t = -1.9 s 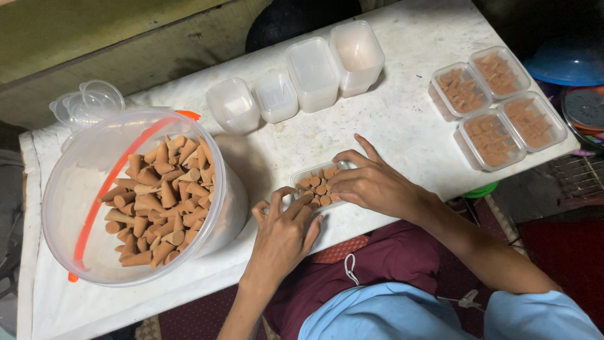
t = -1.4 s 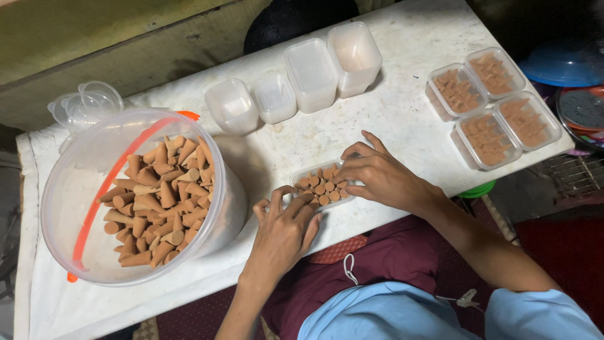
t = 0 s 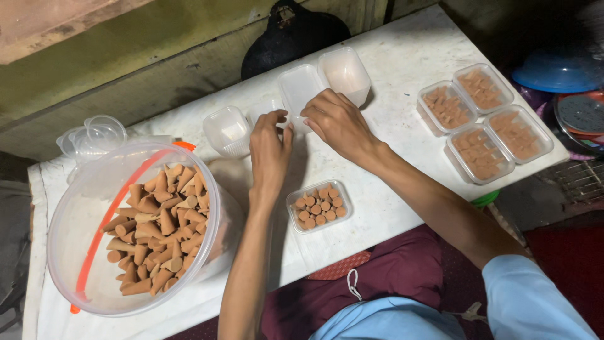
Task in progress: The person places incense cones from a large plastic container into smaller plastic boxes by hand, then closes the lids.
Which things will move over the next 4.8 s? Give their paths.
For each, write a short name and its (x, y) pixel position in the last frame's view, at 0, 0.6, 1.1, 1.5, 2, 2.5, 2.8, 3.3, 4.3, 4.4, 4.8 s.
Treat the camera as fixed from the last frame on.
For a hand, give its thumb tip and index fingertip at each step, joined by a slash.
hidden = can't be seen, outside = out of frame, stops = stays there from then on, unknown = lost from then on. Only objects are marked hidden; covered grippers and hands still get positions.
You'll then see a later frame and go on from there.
clear rectangular plastic lid: (301, 89) (297, 92) (314, 154) (319, 203) (319, 204) (320, 205) (320, 205) (321, 206) (319, 203) stops
left hand: (287, 126)/(285, 114) (293, 120)/(272, 107) (285, 152)/(285, 145) (290, 192)/(291, 194) (289, 197)/(290, 202) (295, 188)/(292, 196) (302, 185)/(295, 196) (291, 189)/(285, 208) (290, 202)/(294, 218) (289, 203)/(293, 218) (287, 211)/(280, 195)
right hand: (308, 119)/(307, 118) (308, 118)/(310, 122) (340, 135)/(339, 126) (334, 177)/(331, 173) (330, 179)/(329, 179) (328, 181)/(332, 181) (314, 184)/(328, 186) (327, 179)/(338, 189) (344, 184)/(340, 192) (345, 184)/(340, 193) (345, 194)/(337, 172)

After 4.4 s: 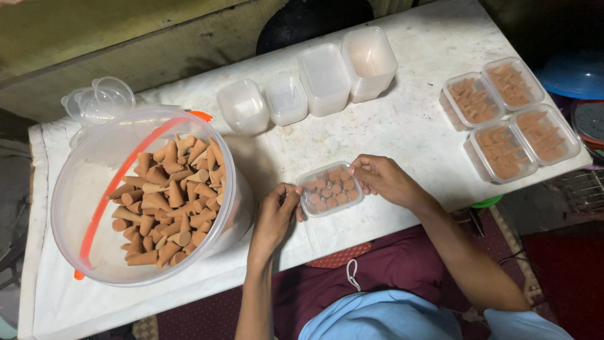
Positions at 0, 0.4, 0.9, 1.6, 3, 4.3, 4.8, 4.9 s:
left hand: (300, 186)/(302, 201) (297, 194)/(291, 176) (306, 203)/(297, 178) (324, 215)/(297, 175) (318, 210)/(299, 175) (304, 174)/(301, 186) (304, 168)/(302, 175) (301, 172)/(301, 175)
right hand: (358, 171)/(351, 180) (358, 181)/(351, 158) (360, 186)/(348, 160) (343, 210)/(345, 183) (354, 200)/(347, 161) (320, 176)/(337, 172) (346, 164)/(346, 153) (346, 166)/(345, 163)

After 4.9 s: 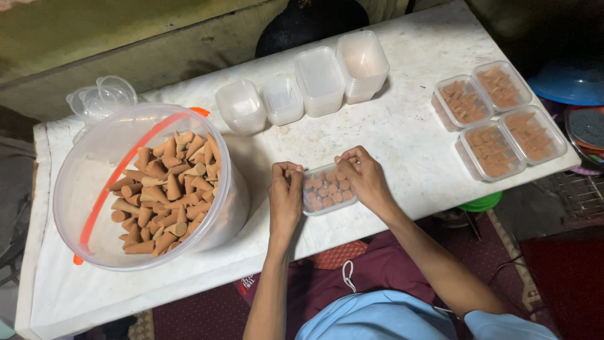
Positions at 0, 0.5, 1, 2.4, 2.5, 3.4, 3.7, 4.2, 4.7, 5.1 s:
clear plastic box filled with incense cones: (327, 189) (327, 188) (324, 187) (434, 111) (460, 100) (517, 72) stops
clear rectangular plastic lid: (327, 187) (327, 186) (324, 185) (434, 108) (460, 96) (520, 68) stops
clear rectangular plastic box: (362, 58) (362, 58) (362, 58) (362, 58) (362, 58) (362, 58) (362, 58) (362, 58) (360, 57) (366, 44)
left hand: (297, 168)/(297, 172) (289, 165)/(297, 185) (297, 192)/(293, 174) (404, 123)/(397, 98) (422, 115)/(420, 89) (433, 111)/(450, 90) (424, 113)/(438, 93) (373, 98)/(375, 86) (348, 81)/(340, 66) (350, 73)/(346, 62)
right hand: (341, 164)/(340, 161) (342, 157)/(348, 179) (350, 182)/(342, 156) (426, 143)/(468, 103) (446, 130)/(495, 90) (500, 98)/(548, 76) (499, 95)/(548, 75) (418, 81)/(420, 76) (382, 64)/(385, 64) (391, 54)/(391, 54)

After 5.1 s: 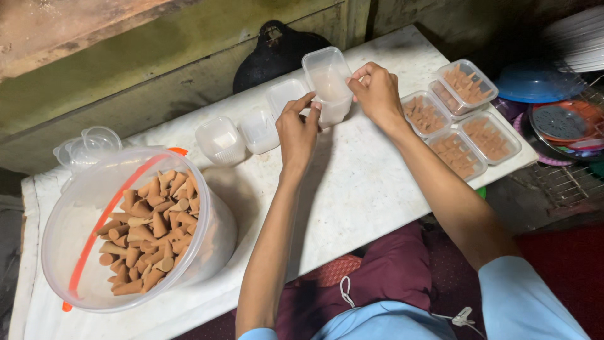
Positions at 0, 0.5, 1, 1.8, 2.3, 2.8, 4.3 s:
clear rectangular plastic box: (328, 76) (313, 156) (302, 193) (299, 216) stops
left hand: (316, 104)/(312, 94) (274, 154)/(277, 154) (273, 208)/(268, 187) (268, 229)/(270, 208) (264, 245)/(272, 235) (152, 258)/(151, 240) (131, 218)/(110, 230)
right hand: (352, 83)/(352, 83) (337, 152)/(331, 144) (323, 185)/(320, 170) (320, 202)/(314, 189) (314, 181)/(309, 176) (187, 204)/(188, 192) (161, 179)/(169, 172)

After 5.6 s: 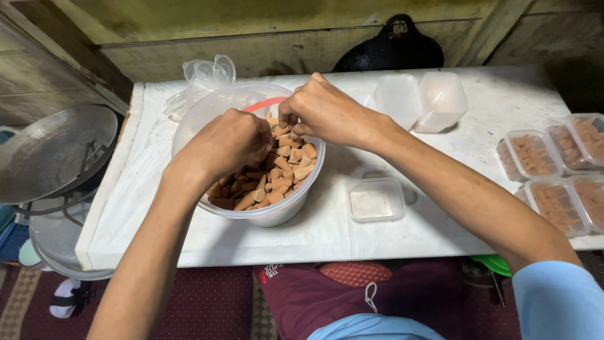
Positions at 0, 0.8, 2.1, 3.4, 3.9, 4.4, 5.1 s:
brown incense cone: hidden (364, 182) hidden hidden (353, 194) stops
brown incense cone: (293, 133) (375, 153) (368, 193) (366, 192) stops
left hand: (254, 154)/(259, 148) (365, 176)/(366, 180) (354, 196)/(354, 190) (357, 193)/(353, 189) (377, 220)/(378, 214) (276, 152)/(280, 138) (235, 160)/(242, 146)
right hand: (295, 135)/(289, 127) (384, 150)/(383, 129) (373, 190)/(369, 189) (367, 188)/(373, 186) (384, 170)/(387, 167) (324, 133)/(320, 128) (292, 142)/(291, 146)

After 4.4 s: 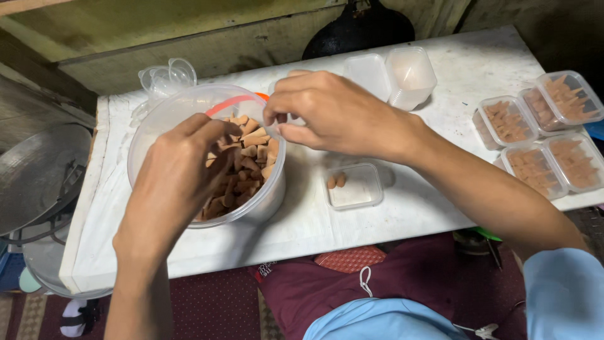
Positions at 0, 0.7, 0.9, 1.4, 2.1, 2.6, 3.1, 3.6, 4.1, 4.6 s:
brown incense cone: hidden hidden hidden (210, 160) (177, 174) (173, 175) (174, 175) (206, 161) hidden hidden
tan incense cone: hidden hidden hidden hidden hidden hidden hidden (249, 145) (366, 170) (364, 180)
left hand: (231, 155)/(234, 140) (201, 165)/(207, 150) (200, 162)/(211, 155) (186, 156)/(195, 153) (172, 149)/(170, 149) (153, 159)/(156, 154) (153, 157)/(154, 153) (203, 160)/(203, 152) (342, 175)/(345, 172) (352, 177)/(350, 178)
right hand: (276, 128)/(272, 124) (259, 139)/(259, 143) (249, 135)/(251, 140) (247, 147)/(241, 143) (239, 148)/(229, 144) (220, 139)/(218, 135) (214, 139)/(215, 138) (258, 141)/(251, 137) (379, 163)/(377, 164) (371, 176)/(370, 177)

